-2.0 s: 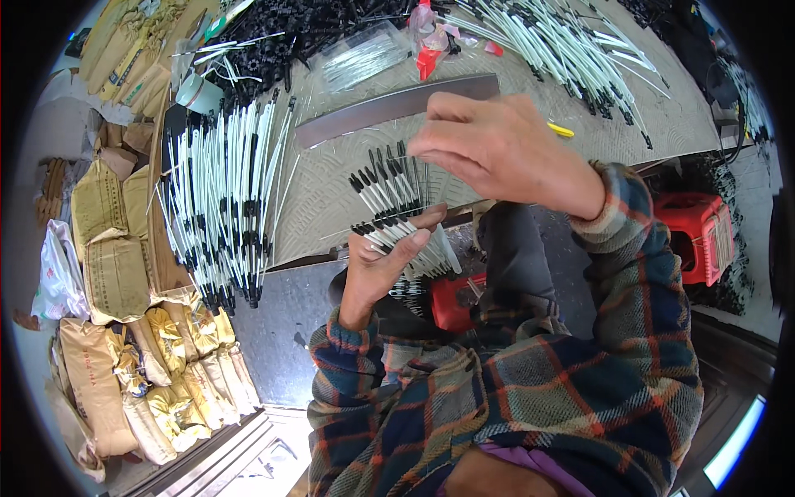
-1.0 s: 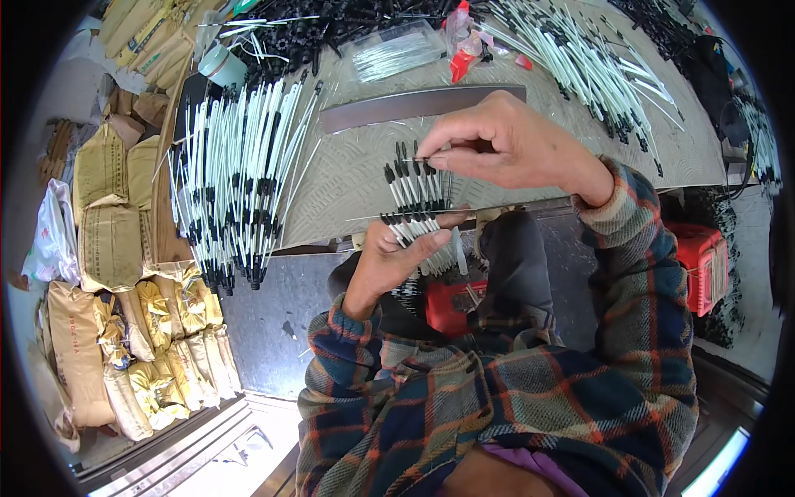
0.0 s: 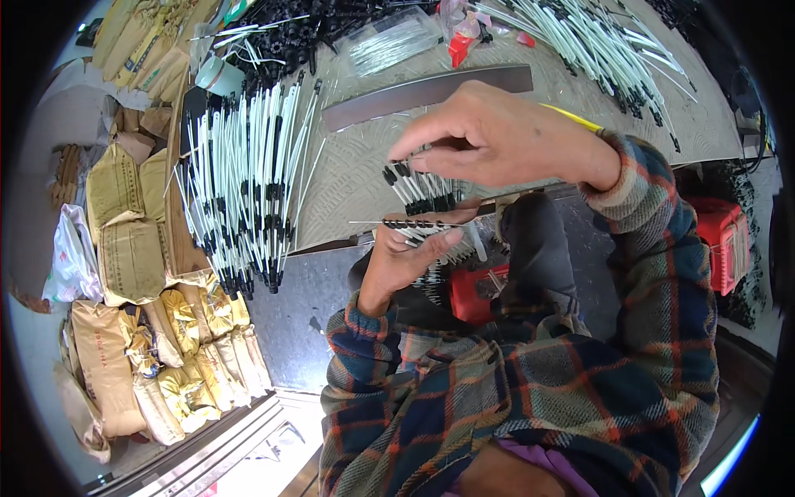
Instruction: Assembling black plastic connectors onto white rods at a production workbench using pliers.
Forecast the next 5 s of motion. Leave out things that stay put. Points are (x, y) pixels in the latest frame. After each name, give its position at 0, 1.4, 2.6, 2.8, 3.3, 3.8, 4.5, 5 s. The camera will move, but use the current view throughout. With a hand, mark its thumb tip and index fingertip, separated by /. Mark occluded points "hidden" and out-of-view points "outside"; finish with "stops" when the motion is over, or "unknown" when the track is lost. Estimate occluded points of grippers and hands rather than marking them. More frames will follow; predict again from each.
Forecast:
bundle of white rods with black connectors: (430, 212) (428, 218) (424, 219) (432, 224) (437, 213) (442, 224) (440, 216) (459, 215)
thin metal wire: (405, 162) (397, 168) (390, 178) (393, 186) (429, 198) hidden hidden hidden
left hand: (462, 237)/(469, 212) (452, 243)/(464, 218) (454, 245)/(466, 220) (456, 255)/(471, 229) (457, 261)/(479, 237) (471, 263)/(476, 246) (473, 234)/(412, 189) (434, 234)/(464, 182)
right hand: (427, 159)/(411, 151) (417, 179)/(401, 161) (413, 187)/(402, 173) (417, 175)/(415, 163) (457, 213)/(413, 189) (451, 211)/(416, 172) (446, 190)/(413, 157) (433, 130)/(410, 124)

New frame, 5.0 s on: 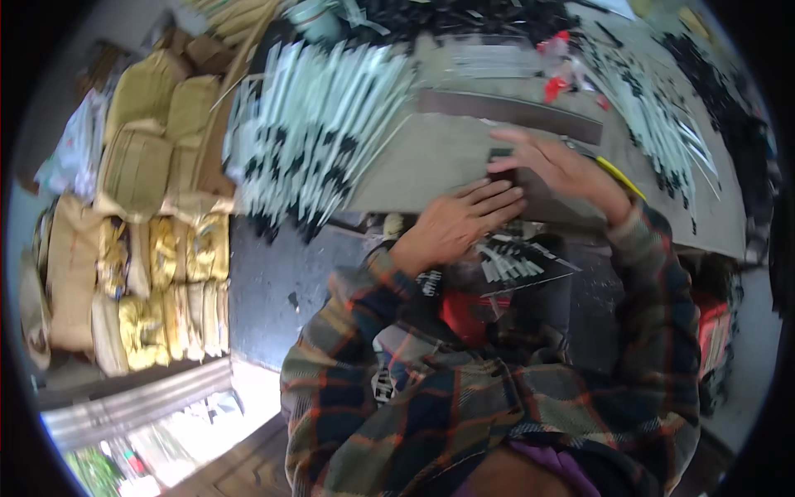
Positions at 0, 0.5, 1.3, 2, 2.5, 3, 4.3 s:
thin metal wire: hidden hidden (520, 156) (508, 150) (499, 151) (498, 153) hidden
left hand: (476, 240)/(523, 202) (475, 246)/(517, 204) (486, 243)/(519, 203) (468, 246)/(518, 200) (472, 244)/(519, 204) (482, 249)/(523, 208) (508, 256)/(519, 207)
right hand: (518, 147)/(494, 135) (486, 46)/(492, 47) (543, 168)/(536, 161) (528, 159)/(521, 146) (524, 159)/(512, 139) (537, 159)/(536, 155) (497, 268)/(508, 274)

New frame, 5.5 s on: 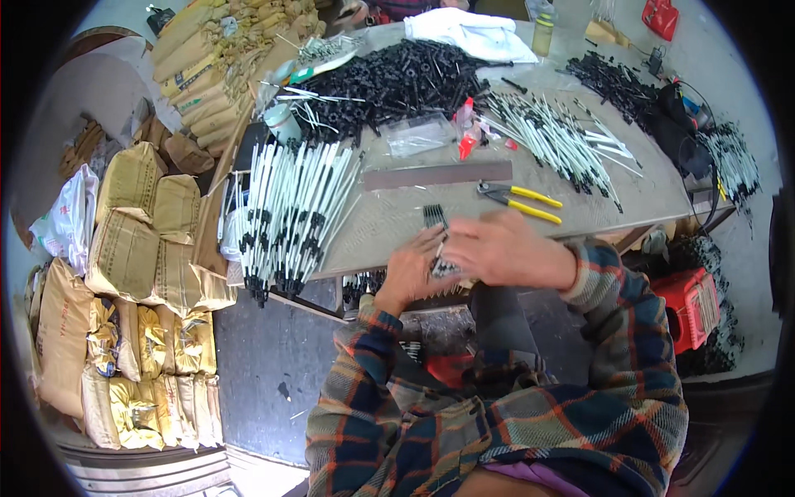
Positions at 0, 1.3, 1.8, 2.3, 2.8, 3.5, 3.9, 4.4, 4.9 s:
bundle of white rods with black connectors: (440, 258) (446, 249) (514, 294) (522, 298) (537, 292) (532, 292) (530, 292) (525, 292) (516, 310)
round black plastic hub: hidden hidden hidden hidden hidden hidden hidden (477, 257) (479, 274)
left hand: (460, 273)/(451, 237) (452, 271)/(447, 234) (521, 314)/(521, 298) (492, 282)/(487, 254) (511, 263)/(512, 263) (378, 114)/(378, 112) (393, 115)/(380, 110) (467, 251)/(472, 243) (464, 264)/(475, 262)
right hand: (465, 260)/(459, 249) (434, 260)/(426, 238) (507, 274)/(497, 265) (513, 290)/(503, 282) (525, 291)/(519, 283) (523, 283)/(511, 285) (523, 286)/(509, 287) (514, 290)/(504, 287) (503, 305)/(494, 292)

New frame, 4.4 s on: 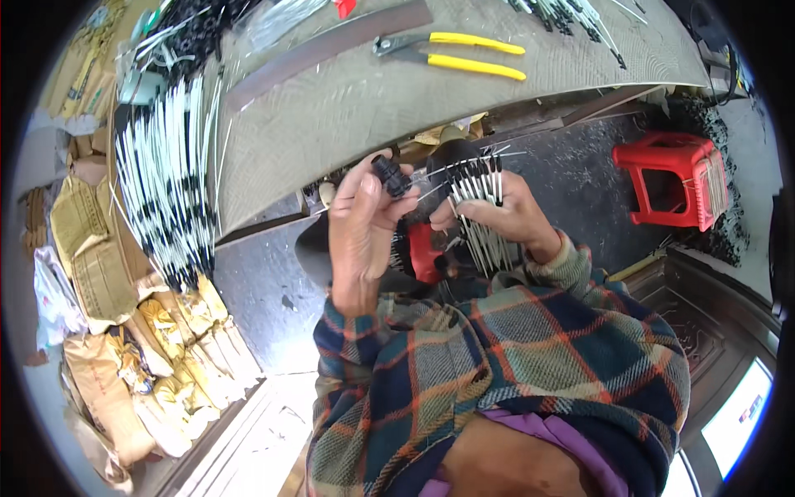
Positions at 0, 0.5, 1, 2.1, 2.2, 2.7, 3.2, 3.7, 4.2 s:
bundle of white rods with black connectors: (479, 209) (467, 241) (467, 234) (470, 236) (470, 236) (468, 242) (472, 249) (466, 252) (461, 247)
round black plastic hub: (391, 176) (399, 200) (407, 194) (409, 206) (410, 205) (411, 205) (416, 215) (403, 221) (393, 218)
left hand: (369, 177)/(383, 152) (370, 197)/(393, 179) (385, 190)/(398, 174) (427, 230)/(393, 186) (426, 229)/(393, 186) (422, 234)/(392, 187) (424, 244)/(393, 196) (421, 238)/(388, 201) (404, 236)/(385, 201)
right hand: (463, 207)/(447, 204) (446, 237)/(430, 216) (448, 230)/(432, 219) (449, 241)/(440, 220) (449, 241)/(439, 219) (447, 249)/(437, 214) (449, 255)/(438, 219) (444, 258)/(436, 229) (436, 249)/(432, 217)

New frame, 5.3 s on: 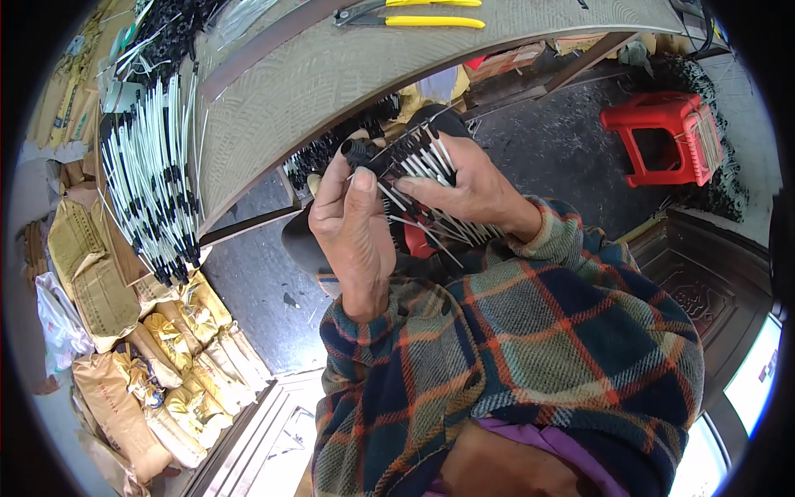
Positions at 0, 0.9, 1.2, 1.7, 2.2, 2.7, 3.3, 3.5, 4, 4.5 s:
bundle of white rods with black connectors: (435, 189) (441, 178) (440, 177) (432, 188) (442, 198) (438, 198) (446, 205) (453, 214) (451, 217) (454, 226)
round black plastic hub: (363, 155) (382, 139) (378, 143) (369, 160) (376, 169) (375, 169) (385, 178) (392, 187) (384, 199) (399, 221)
left hand: (364, 174)/(355, 141) (381, 161)/(371, 131) (381, 164)/(364, 130) (380, 180)/(355, 150) (388, 185)/(357, 155) (385, 188)/(365, 157) (374, 202)/(378, 157) (381, 213)/(374, 162) (377, 226)/(379, 179) (392, 248)/(402, 195)
right hand: (406, 188)/(398, 165) (420, 170)/(418, 140) (416, 166)/(414, 137) (404, 187)/(397, 155) (413, 194)/(403, 167) (421, 182)/(401, 146) (434, 187)/(407, 167) (429, 203)/(408, 173) (427, 208)/(422, 189) (433, 229)/(412, 212)

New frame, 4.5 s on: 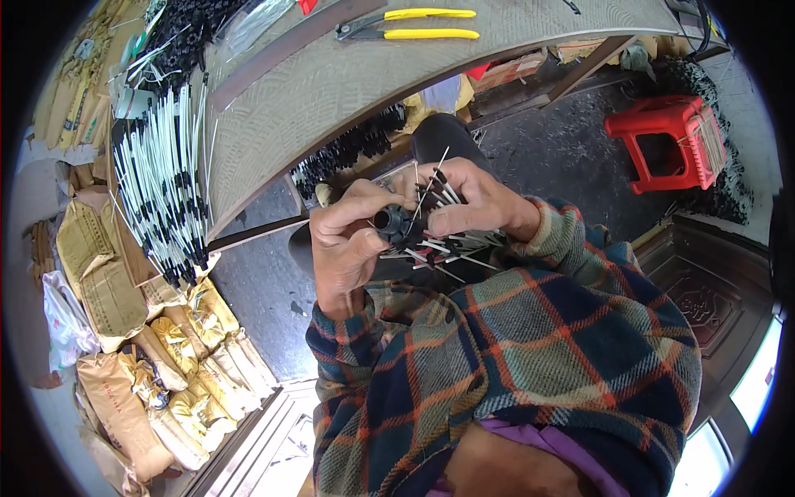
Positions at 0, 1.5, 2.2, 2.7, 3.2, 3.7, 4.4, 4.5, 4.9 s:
bundle of white rods with black connectors: (447, 229) (415, 184) (436, 189) (441, 197) (412, 191) (414, 196) (415, 202) (417, 201) (424, 208)
round black plastic hub: (394, 224) (358, 163) (383, 166) (390, 177) (360, 170) (358, 174) (361, 196) (362, 195) (376, 199)
left hand: (386, 249)/(397, 200) (374, 171)/(352, 144) (402, 182)/(378, 148) (410, 195)/(394, 160) (374, 179)/(360, 149) (368, 179)/(362, 153) (375, 199)/(375, 163) (382, 197)/(375, 163) (395, 200)/(380, 167)
right hand: (427, 232)/(408, 217) (408, 179)/(415, 163) (423, 187)/(413, 155) (427, 206)/(413, 168) (419, 196)/(420, 162) (416, 178)/(398, 155) (416, 196)/(414, 185) (414, 197)/(414, 187) (421, 199)/(422, 184)

